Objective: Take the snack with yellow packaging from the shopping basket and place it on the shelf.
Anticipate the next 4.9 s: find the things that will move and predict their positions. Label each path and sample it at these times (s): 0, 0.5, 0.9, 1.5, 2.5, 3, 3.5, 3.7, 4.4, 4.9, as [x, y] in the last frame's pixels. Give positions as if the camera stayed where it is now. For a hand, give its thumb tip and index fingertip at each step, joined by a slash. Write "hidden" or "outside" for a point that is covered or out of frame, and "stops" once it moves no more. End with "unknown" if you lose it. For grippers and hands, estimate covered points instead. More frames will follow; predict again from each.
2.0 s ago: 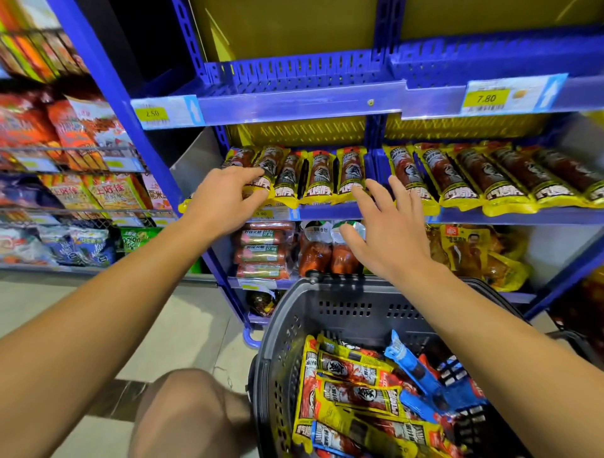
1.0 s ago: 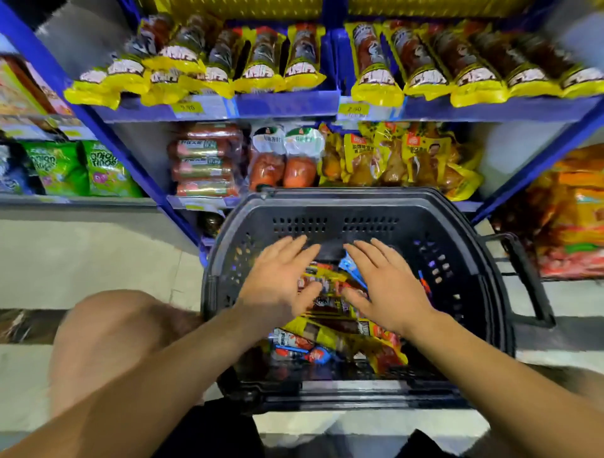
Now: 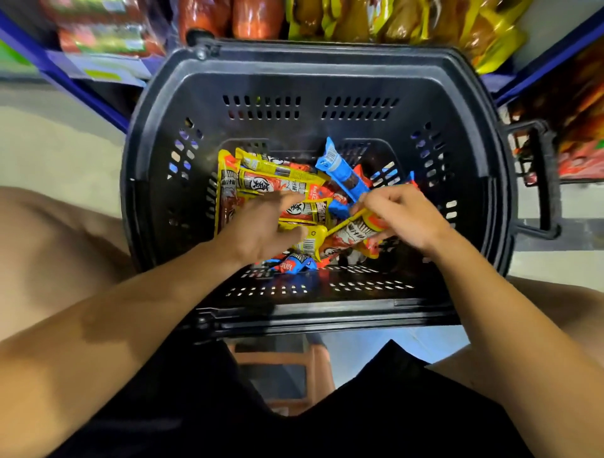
yellow snack packet: [351, 232] [334, 263] [341, 254] [323, 208] [271, 170] [272, 164] [273, 210] [275, 226] [219, 225] [184, 220]
yellow snack packet: [300, 238] [300, 238] [300, 238] [300, 238] [292, 248] [320, 206] [342, 234] [349, 227] [352, 244] [310, 256]
left hand: [305, 228]/[302, 190] [308, 258]/[314, 234] [303, 238]/[303, 218] [294, 223]/[295, 207] [262, 207]/[261, 202] [266, 193]/[267, 189] [268, 213]/[274, 206] [265, 224]/[273, 217] [246, 203]/[266, 198] [226, 188]/[244, 194]
right hand: [359, 197]/[346, 212] [343, 185]/[340, 199] [317, 253]/[317, 239] [360, 174]/[334, 185] [319, 262]/[299, 232] [344, 197]/[335, 198] [422, 191]/[356, 184] [363, 199]/[380, 198] [311, 227]/[313, 217] [353, 238]/[357, 217]

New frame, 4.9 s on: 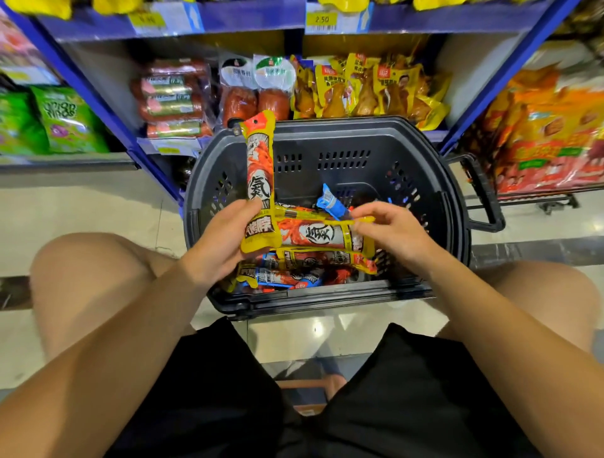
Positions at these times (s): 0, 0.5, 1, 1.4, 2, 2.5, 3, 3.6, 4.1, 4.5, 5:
yellow snack packet: [260, 181] [225, 157] [138, 53] outside outside outside outside outside outside outside outside
yellow snack packet: [321, 234] [329, 210] [289, 54] outside outside outside outside stops
left hand: [262, 199]/[272, 206] [232, 195]/[240, 193] [169, 138]/[172, 123] [93, 68]/[93, 59] [87, 56]/[96, 53] [80, 58]/[89, 55] [120, 90]/[119, 65] [178, 19]/[169, 4] outside outside outside
right hand: [349, 226]/[350, 214] [355, 240]/[347, 239] [314, 96]/[302, 108] outside outside outside outside outside outside outside outside

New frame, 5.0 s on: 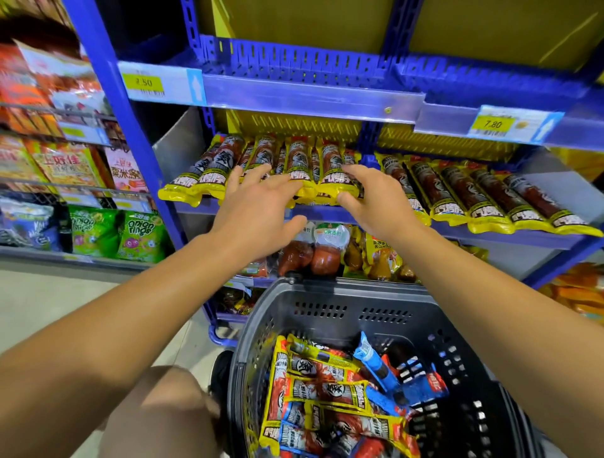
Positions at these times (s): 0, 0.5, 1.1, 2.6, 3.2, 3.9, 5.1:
yellow snack packet: [327, 392] [327, 392] [327, 392] [318, 380] [295, 392] [317, 364] [345, 278]
yellow snack packet: [359, 423] [359, 423] [359, 423] [359, 423] [349, 424] [400, 384] [471, 223]
left hand: [307, 214]/[301, 176] [354, 318]/[347, 275] [342, 397]/[335, 359] [330, 377]/[328, 364] [311, 370]/[314, 370] [326, 355]/[330, 361] [355, 275]/[366, 275]
right hand: [337, 193]/[344, 163] [371, 309]/[376, 261] [367, 411]/[366, 372] [341, 434]/[345, 405] [382, 436]/[379, 407] [414, 355]/[415, 345] [473, 252]/[469, 253]

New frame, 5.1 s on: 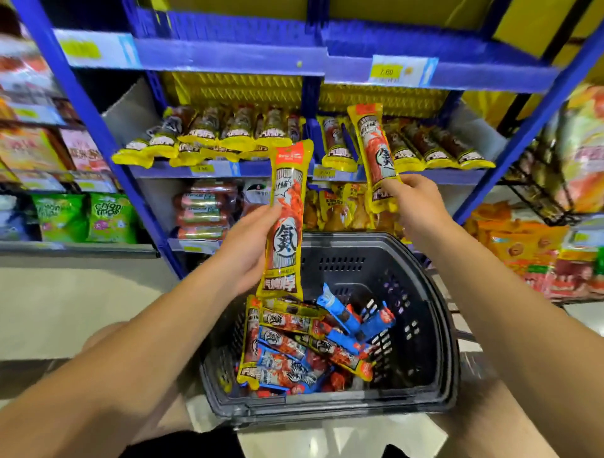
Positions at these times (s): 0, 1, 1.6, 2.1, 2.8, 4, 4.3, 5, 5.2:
yellow snack packet: [286, 220] [287, 200] [297, 197] [386, 190] [391, 146] [388, 138] stops
yellow snack packet: [375, 157] [352, 133] [357, 132] stops
left hand: [282, 205]/[295, 208] [294, 205]/[297, 187] [306, 207]/[304, 192] [365, 179]/[344, 149] [363, 171]/[359, 122] [353, 187]/[349, 143] [346, 222]/[340, 180] [303, 329]/[299, 297] [301, 333]/[299, 308]
right hand: [379, 181]/[378, 184] [347, 180]/[358, 147] [339, 206]/[343, 179] [388, 232]/[397, 206] [405, 138]/[415, 138] [380, 181]/[397, 142] [375, 221]/[390, 180] [330, 341]/[329, 305] [324, 343]/[324, 310]

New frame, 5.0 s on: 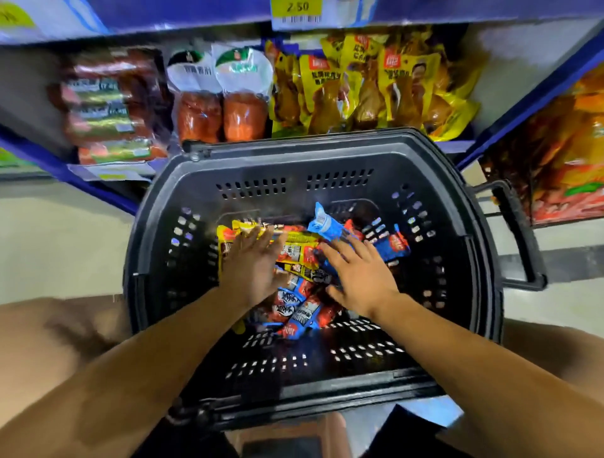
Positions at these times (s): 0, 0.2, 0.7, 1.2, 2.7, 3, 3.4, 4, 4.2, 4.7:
yellow snack packet: [294, 253] [294, 253] [292, 253] [319, 247] [433, 257] outside outside outside outside outside
yellow snack packet: [226, 250] [226, 250] [226, 250] [226, 250] [281, 249] [318, 199] [334, 65] [329, 62] [340, 58] [335, 55]
left hand: [290, 272]/[283, 230] [290, 268]/[286, 235] [290, 262]/[280, 245] [323, 239]/[315, 239] [296, 294]/[258, 195] [359, 273]/[286, 80] [379, 117]/outside [371, 102]/outside [382, 102]/outside [374, 93]/outside
right hand: [326, 285]/[323, 239] [318, 283]/[318, 241] [327, 267]/[339, 239] [315, 280]/[316, 264] [389, 293]/[421, 249] [523, 245]/[548, 207] outside outside outside outside

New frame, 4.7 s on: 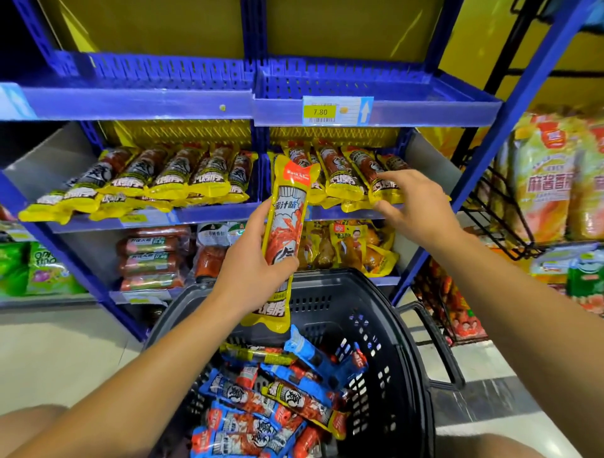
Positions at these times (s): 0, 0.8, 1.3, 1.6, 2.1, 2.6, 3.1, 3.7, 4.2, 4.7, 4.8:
yellow snack packet: [372, 174] [436, 185] [436, 185] [436, 185] hidden hidden hidden hidden hidden hidden hidden
yellow snack packet: [283, 242] [311, 247] [393, 242] [442, 217] [411, 178] [401, 172] [401, 172] [401, 172] hidden hidden hidden
left hand: [297, 257]/[272, 198] [325, 263]/[306, 214] [407, 262]/[387, 210] [376, 229]/[371, 179] [375, 213]/[370, 162] [358, 217]/[355, 168] [349, 224]/[347, 174] [325, 297]/[321, 250] [261, 385]/[252, 350] [250, 399]/[241, 366] [249, 395]/[241, 363]
right hand: [375, 200]/[380, 172] [351, 284]/[353, 250] [371, 313]/[397, 270] [429, 273]/[452, 241] [420, 183]/[430, 187] [417, 208]/[430, 180] [402, 218]/[422, 183] [363, 305]/[378, 261] [304, 384]/[312, 345] [294, 415]/[293, 378] [296, 413]/[295, 376]

